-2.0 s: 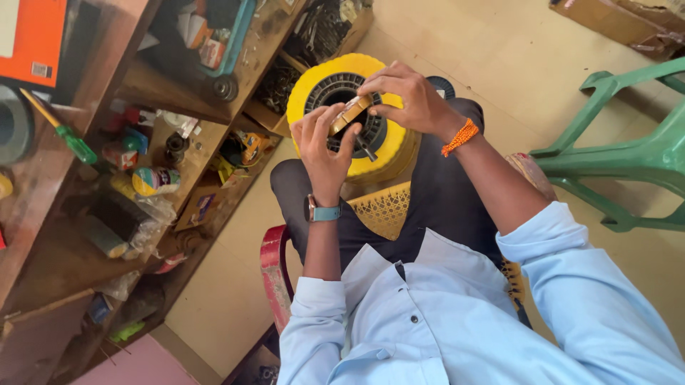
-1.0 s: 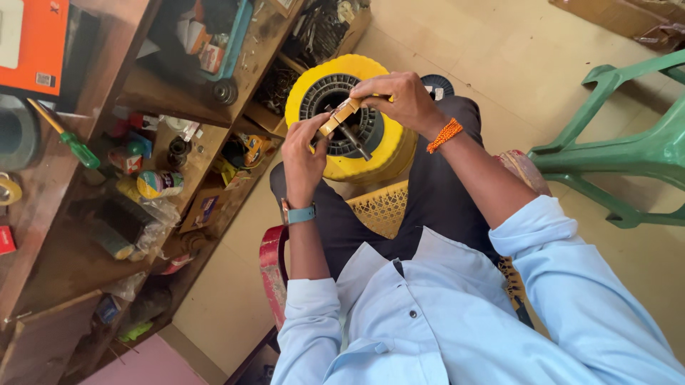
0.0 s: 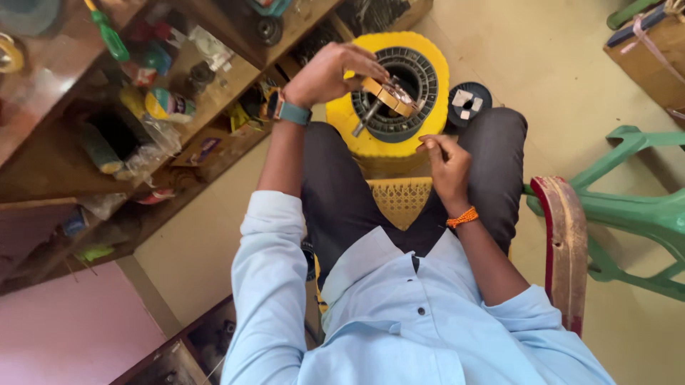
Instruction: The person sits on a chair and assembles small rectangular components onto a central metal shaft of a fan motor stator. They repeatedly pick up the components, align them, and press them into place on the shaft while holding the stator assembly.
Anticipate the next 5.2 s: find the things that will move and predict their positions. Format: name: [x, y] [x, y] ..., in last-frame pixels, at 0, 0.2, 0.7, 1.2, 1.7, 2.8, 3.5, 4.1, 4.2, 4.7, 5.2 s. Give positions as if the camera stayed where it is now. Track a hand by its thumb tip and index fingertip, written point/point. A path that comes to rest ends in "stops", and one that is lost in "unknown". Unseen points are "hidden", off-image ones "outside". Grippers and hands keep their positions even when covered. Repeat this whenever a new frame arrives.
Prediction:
fan motor stator with metal shaft: [390, 95] [389, 94] [385, 91] [385, 91] [385, 91] [385, 91] [385, 91] [400, 84] [407, 79] [401, 88] [401, 88]
left hand: [371, 89]/[396, 76] [371, 87]/[401, 63] [333, 139]/[335, 108] [331, 148]/[360, 131] [357, 146]/[373, 126] [340, 144]/[350, 129] [379, 194]/[379, 199] [377, 121]/[372, 110] [375, 119]/[370, 110] [378, 158]/[394, 136] [384, 108]/[385, 102]
right hand: [425, 133]/[420, 131] [411, 144]/[411, 133] [345, 137]/[342, 123] [351, 156]/[346, 152] [381, 172]/[369, 164] [372, 161]/[361, 156] [376, 136]/[362, 136] [378, 130]/[367, 138] [377, 136]/[368, 143] [382, 165]/[378, 158] [416, 83]/[412, 84]

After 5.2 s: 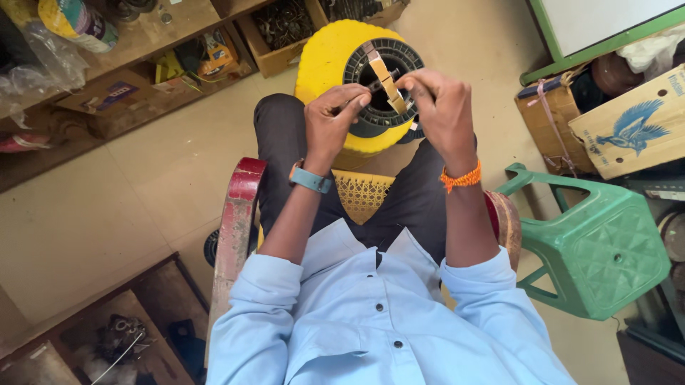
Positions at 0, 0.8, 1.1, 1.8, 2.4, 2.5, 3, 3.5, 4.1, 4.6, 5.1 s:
fan motor stator with metal shaft: [385, 81] [388, 91] [383, 93] [378, 90] [375, 90] [376, 88] [378, 90] [383, 80] [383, 76] [382, 76] [383, 90]
left hand: [366, 97]/[368, 91] [371, 99]/[403, 67] [368, 106]/[389, 82] [360, 96]/[380, 79] [354, 92]/[375, 75] [361, 96]/[381, 76] [366, 90]/[386, 76] [358, 118]/[376, 102] [373, 86]/[370, 80] [379, 88]/[376, 87] [380, 100]/[398, 82]
right hand: [409, 79]/[403, 80] [438, 82]/[429, 82] [441, 106]/[433, 104] [412, 134]/[406, 133] [372, 139]/[371, 138] [377, 136]/[374, 133] [351, 129]/[350, 125] [370, 133]/[365, 129] [408, 62]/[407, 61] [423, 55]/[423, 58] [424, 77]/[423, 79]

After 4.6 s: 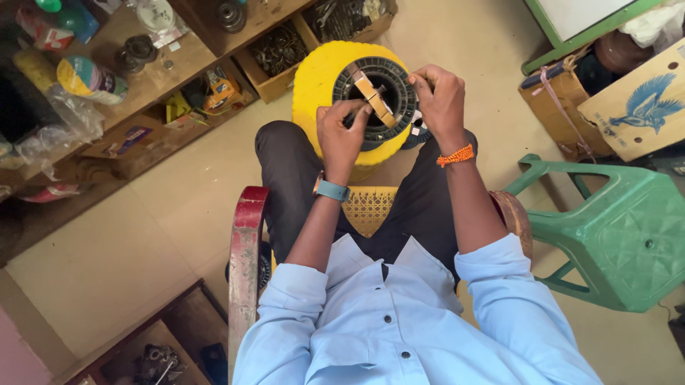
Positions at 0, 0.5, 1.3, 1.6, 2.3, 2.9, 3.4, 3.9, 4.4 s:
fan motor stator with metal shaft: [371, 95] [373, 109] [373, 80] [371, 76] [370, 82] [367, 89] stops
left hand: [369, 108]/[367, 107] [370, 120]/[385, 101] [368, 87]/[367, 69] [368, 82]/[368, 66] [367, 87]/[371, 68] [368, 99]/[368, 65] [374, 109]/[370, 75] [372, 97]/[377, 87] [370, 102]/[374, 85]
right hand: [408, 71]/[409, 73] [412, 91]/[412, 93] [401, 77]/[402, 79] [390, 95]/[391, 95] [369, 121]/[371, 118] [371, 106]/[377, 75] [376, 92]/[378, 76] [375, 97]/[390, 59] [398, 111]/[393, 109]

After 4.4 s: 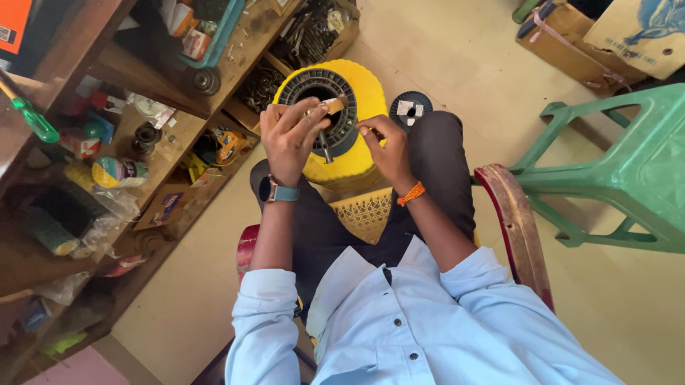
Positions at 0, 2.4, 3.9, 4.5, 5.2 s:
fan motor stator with metal shaft: [323, 110] [308, 106] [308, 106] [314, 109] [329, 126]
left hand: [328, 121]/[324, 106] outside [282, 174]/[278, 156] [302, 132]/[297, 101] [304, 142]/[305, 96]
right hand: [358, 121]/[354, 120] [485, 174]/[473, 162] [477, 197]/[471, 191] [350, 115]/[342, 85] [358, 145]/[354, 116]

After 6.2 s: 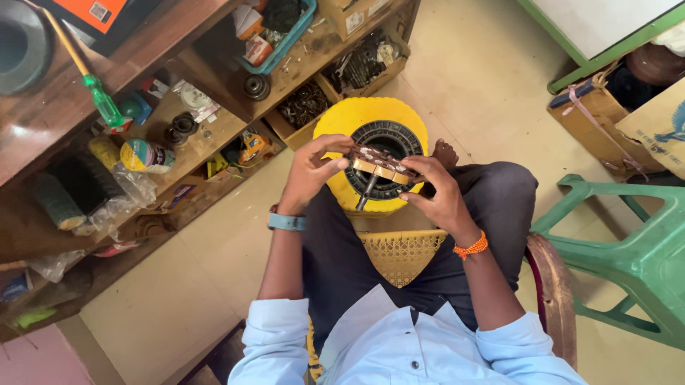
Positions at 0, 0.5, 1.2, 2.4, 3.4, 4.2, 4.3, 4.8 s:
left hand: [349, 164]/[349, 139] [357, 163]/[358, 149] [353, 176]/[358, 154] [354, 165]/[358, 149] [358, 164]/[359, 134] [342, 179]/[341, 173] [341, 168]/[338, 159] [365, 153]/[361, 130]
right hand: [402, 197]/[404, 162] [402, 195]/[405, 166] [403, 193]/[405, 167] [400, 183]/[409, 168] [418, 194]/[415, 183] [397, 202]/[392, 197] [427, 197]/[423, 193] [383, 155]/[381, 142]

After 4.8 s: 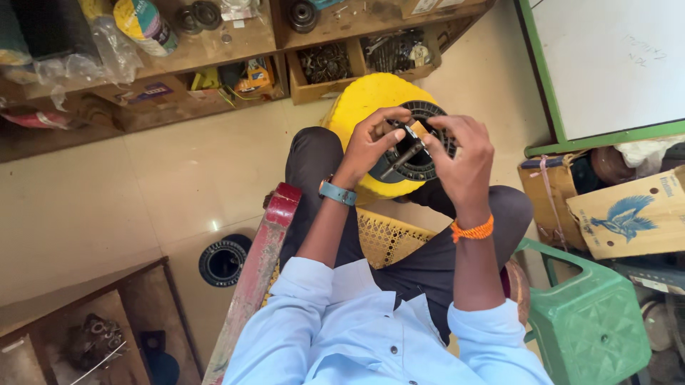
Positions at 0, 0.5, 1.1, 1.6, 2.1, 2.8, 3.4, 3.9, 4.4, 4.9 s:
left hand: [408, 128]/[413, 105] [415, 122]/[417, 111] [419, 136]/[432, 115] [405, 97]/[409, 92] [406, 113]/[404, 99] [407, 126]/[385, 96] [408, 129]/[395, 97] [410, 129]/[415, 113] [415, 124]/[419, 114] [418, 122]/[422, 114]
right hand: [430, 136]/[435, 122] [425, 133]/[429, 130] [425, 132]/[428, 130] [421, 133]/[425, 132] [422, 132]/[426, 130] [422, 133]/[424, 131] [423, 138]/[426, 135] [424, 139]/[429, 137] [426, 139]/[432, 136] [414, 144]/[428, 129]

